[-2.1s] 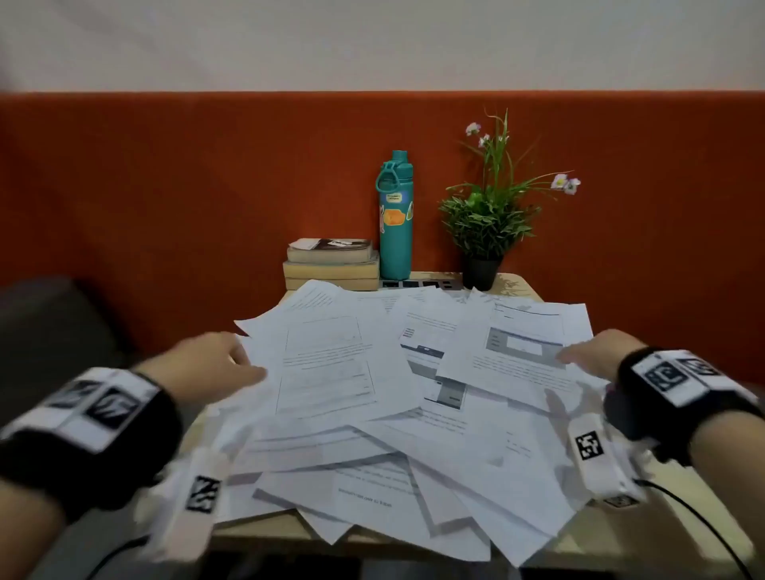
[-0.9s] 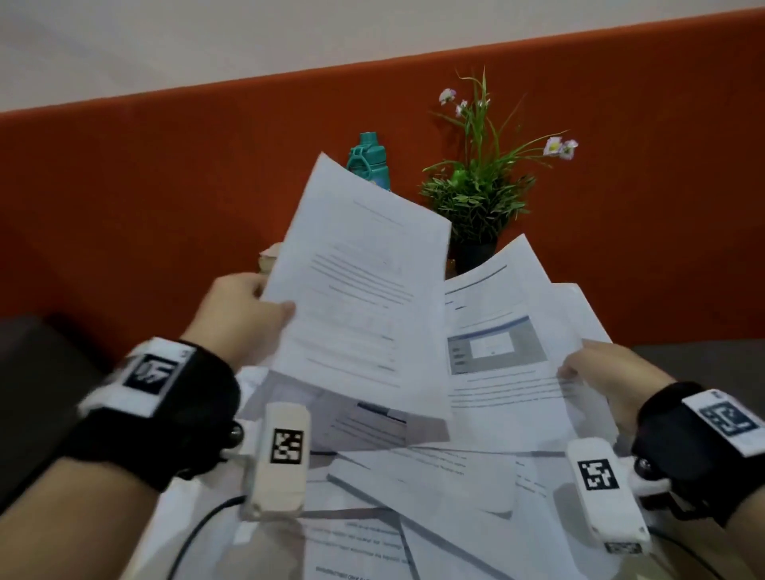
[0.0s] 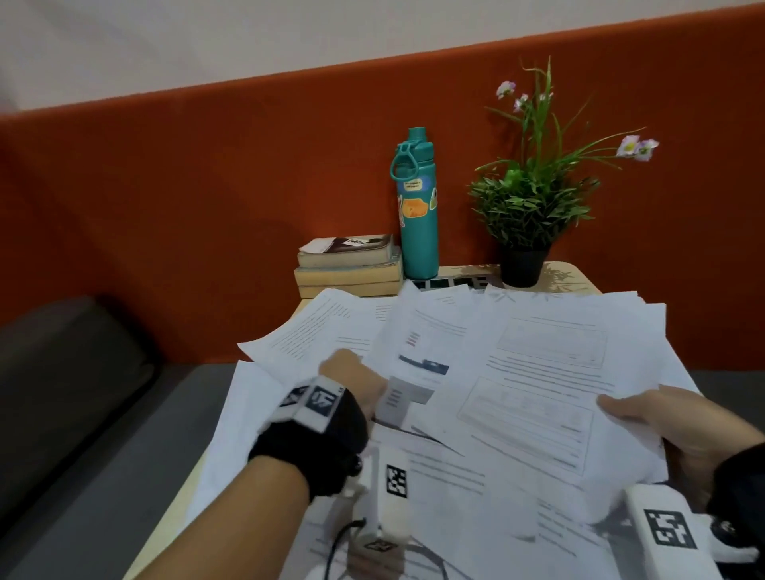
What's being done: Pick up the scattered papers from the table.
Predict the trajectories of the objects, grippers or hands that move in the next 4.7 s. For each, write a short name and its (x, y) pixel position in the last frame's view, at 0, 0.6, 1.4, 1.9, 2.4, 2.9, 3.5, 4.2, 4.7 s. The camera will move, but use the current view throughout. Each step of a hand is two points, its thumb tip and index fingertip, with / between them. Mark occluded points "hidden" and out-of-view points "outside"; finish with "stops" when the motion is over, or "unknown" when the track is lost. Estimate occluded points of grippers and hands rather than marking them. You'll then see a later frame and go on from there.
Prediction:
stack of printed papers: (544, 395) (547, 395) (558, 323) (511, 343) (522, 364) (525, 368) (519, 372) (534, 342) (438, 351)
sheet with faint boxes: (538, 389) (541, 389) (552, 323) hidden hidden hidden hidden hidden hidden
sheet with two screenshots: (418, 365) (350, 351) (382, 245) (488, 337) (501, 360) (504, 365) (498, 367) (509, 344) hidden
pair of text sheets: (325, 331) (325, 331) (325, 331) (325, 331) (353, 347) (349, 343) (372, 345) (365, 271) (424, 333)
left hand: (380, 384)/(363, 380) (301, 328)/(294, 298) (337, 266)/(320, 274) (393, 355)/(374, 353) (360, 381)/(316, 364) (286, 349)/(297, 349) (365, 381)/(354, 372) (296, 316)/(299, 309) (362, 366)/(371, 357)
right hand: (596, 409)/(587, 402) (591, 411)/(584, 402) (567, 348)/(551, 320) (557, 356)/(557, 332) (564, 382)/(559, 369) (565, 386)/(561, 371) (561, 389)/(560, 378) (544, 355)/(543, 344) (492, 352)/(493, 337)

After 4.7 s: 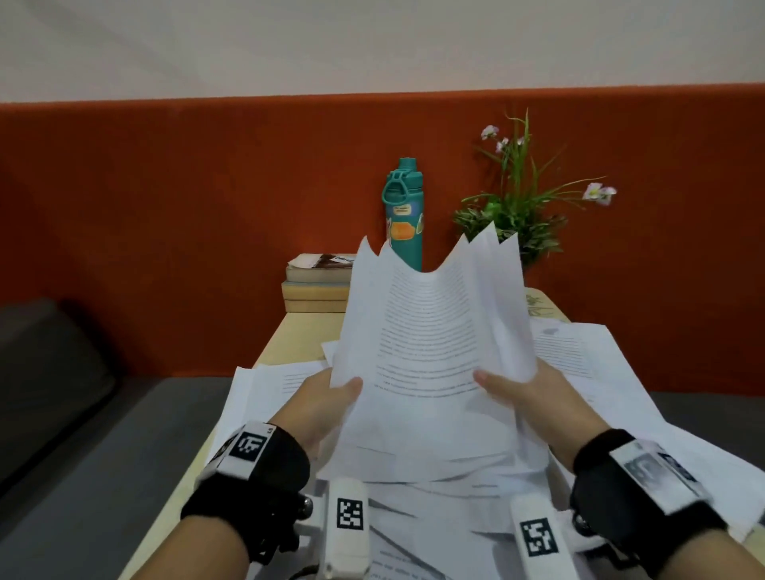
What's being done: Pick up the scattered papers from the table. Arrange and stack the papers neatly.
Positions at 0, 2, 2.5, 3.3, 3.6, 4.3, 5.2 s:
stack of printed papers: (430, 365) (335, 365) (340, 369) (346, 355) (352, 344) (366, 365) (360, 381)
pair of text sheets: (424, 347) (330, 342) (334, 345) (344, 331) (352, 320) hidden hidden
sheets with diagram page: hidden (492, 406) (493, 399) (540, 297) (546, 200) (383, 382) (368, 387)
sheets with contents list: (580, 365) (580, 365) (580, 365) (580, 365) (580, 365) (580, 365) (538, 387)
left hand: (357, 378)/(365, 370) (292, 409)/(295, 387) (294, 412)/(295, 387) (304, 398)/(305, 371) (323, 390)/(325, 365) (296, 338)/(328, 347) (319, 406)/(326, 387)
right hand: (481, 367)/(479, 353) (527, 388)/(541, 390) (511, 390)/(527, 397) (584, 230)/(586, 228) (619, 113)/(604, 125) (434, 336)/(426, 327) (574, 414)/(620, 411)

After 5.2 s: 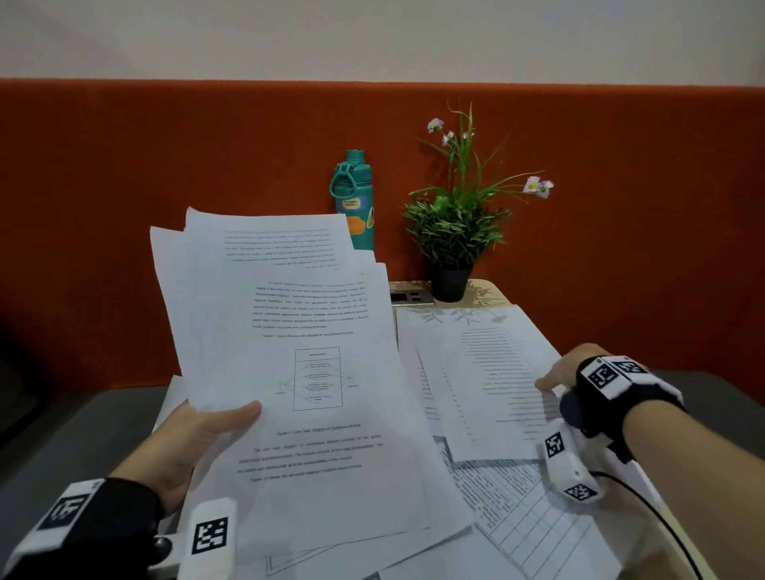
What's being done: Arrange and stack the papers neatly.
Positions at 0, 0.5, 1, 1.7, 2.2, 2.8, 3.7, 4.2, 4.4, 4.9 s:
stack of printed papers: (305, 383) (298, 389) (299, 389) (289, 384) (341, 365) (432, 358) (424, 359) (410, 297) (359, 305) (316, 327)
sheets with contents list: (484, 377) (476, 369) (467, 360) (425, 312) (343, 358) (429, 355) (422, 355) (422, 286) hidden hidden
sheets of dense text: hidden hidden hidden (177, 410) (177, 410) (231, 414) (191, 293) (297, 285) (339, 320) (313, 326)
left hand: (260, 412)/(268, 392) (259, 423)/(269, 403) (256, 426)/(266, 402) (284, 402)/(292, 380) (308, 387)/(309, 350) (216, 464)/(154, 442) (140, 279)/(145, 273) (225, 283)/(227, 275) (257, 308)/(256, 296) (261, 346)/(262, 327)

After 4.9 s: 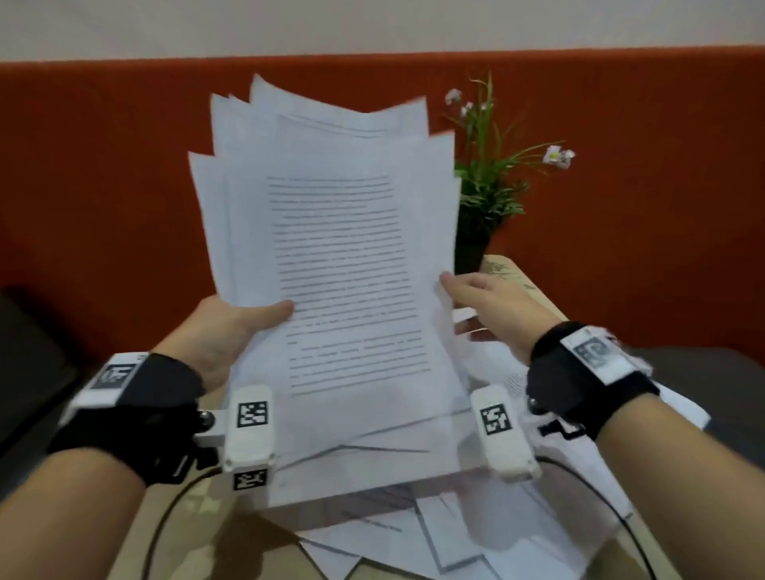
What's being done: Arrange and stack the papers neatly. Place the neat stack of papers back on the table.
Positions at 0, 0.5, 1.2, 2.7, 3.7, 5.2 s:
stack of printed papers: (341, 293) (309, 303) (299, 302) (360, 328) (398, 270) (485, 279)
sheets of dense text: (341, 287) (312, 297) (305, 294) hidden hidden hidden
sheets with printed table: hidden (536, 433) (472, 396) (414, 320) (408, 245) (473, 249)
sheets with results heading: (382, 524) (382, 524) (382, 524) (382, 524) (382, 524) (233, 158)
left hand: (289, 310)/(289, 294) (269, 319)/(269, 300) (259, 322)/(258, 307) (293, 322)/(304, 315) (326, 290)/(333, 266) (200, 185)/(221, 161)
right hand: (439, 274)/(431, 289) (627, 414)/(666, 394) (500, 386)/(529, 382) (451, 317)/(446, 302) (453, 274)/(441, 252) (509, 266)/(511, 256)

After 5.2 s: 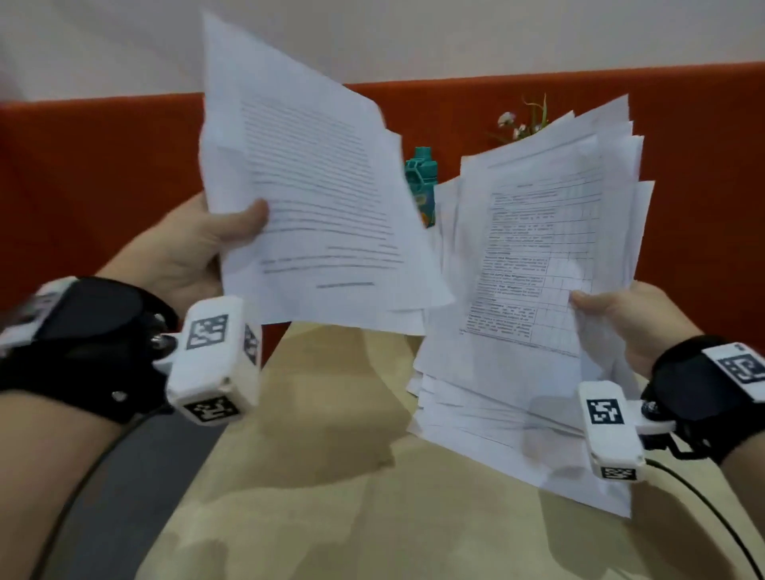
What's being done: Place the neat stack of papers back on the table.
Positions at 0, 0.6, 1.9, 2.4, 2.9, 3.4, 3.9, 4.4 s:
stack of printed papers: (538, 305) (462, 315) (451, 249) (453, 168) (434, 252) (434, 266) (434, 267) (456, 285)
sheets with results heading: (320, 197) (441, 301) hidden hidden hidden hidden hidden hidden
left hand: (273, 211)/(289, 188) (396, 333)/(384, 320) (384, 240)/(358, 223) (376, 179)/(366, 179) (382, 240)/(332, 204) (379, 239)/(338, 217) (375, 266)/(358, 257) (427, 172)/(381, 82)
right hand: (565, 293)/(566, 282) (537, 264)/(504, 264) (501, 211)/(526, 201) (499, 149)/(504, 117) (487, 198)/(504, 194) (495, 212)/(526, 197) (491, 239)/(500, 230) (490, 266)/(491, 245)

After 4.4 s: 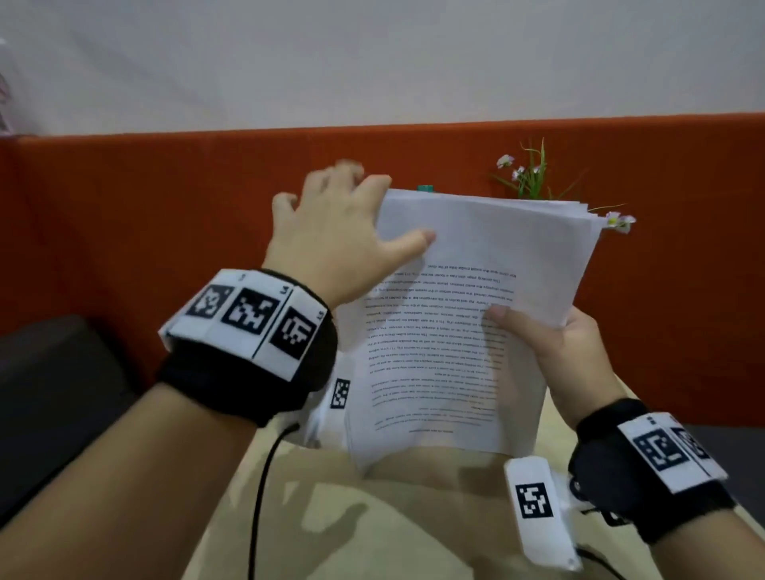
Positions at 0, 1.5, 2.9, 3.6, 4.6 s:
stack of printed papers: (460, 329) (440, 325) (441, 297) (443, 298) (506, 401)
left hand: (432, 221)/(388, 135) (344, 301)/(325, 288) (368, 263)/(363, 259) (366, 303)/(358, 292) (436, 423)/(440, 387)
right hand: (494, 310)/(494, 289) (531, 305)/(560, 288) (533, 237)/(603, 158) (506, 296)/(509, 283) (589, 428)/(583, 386)

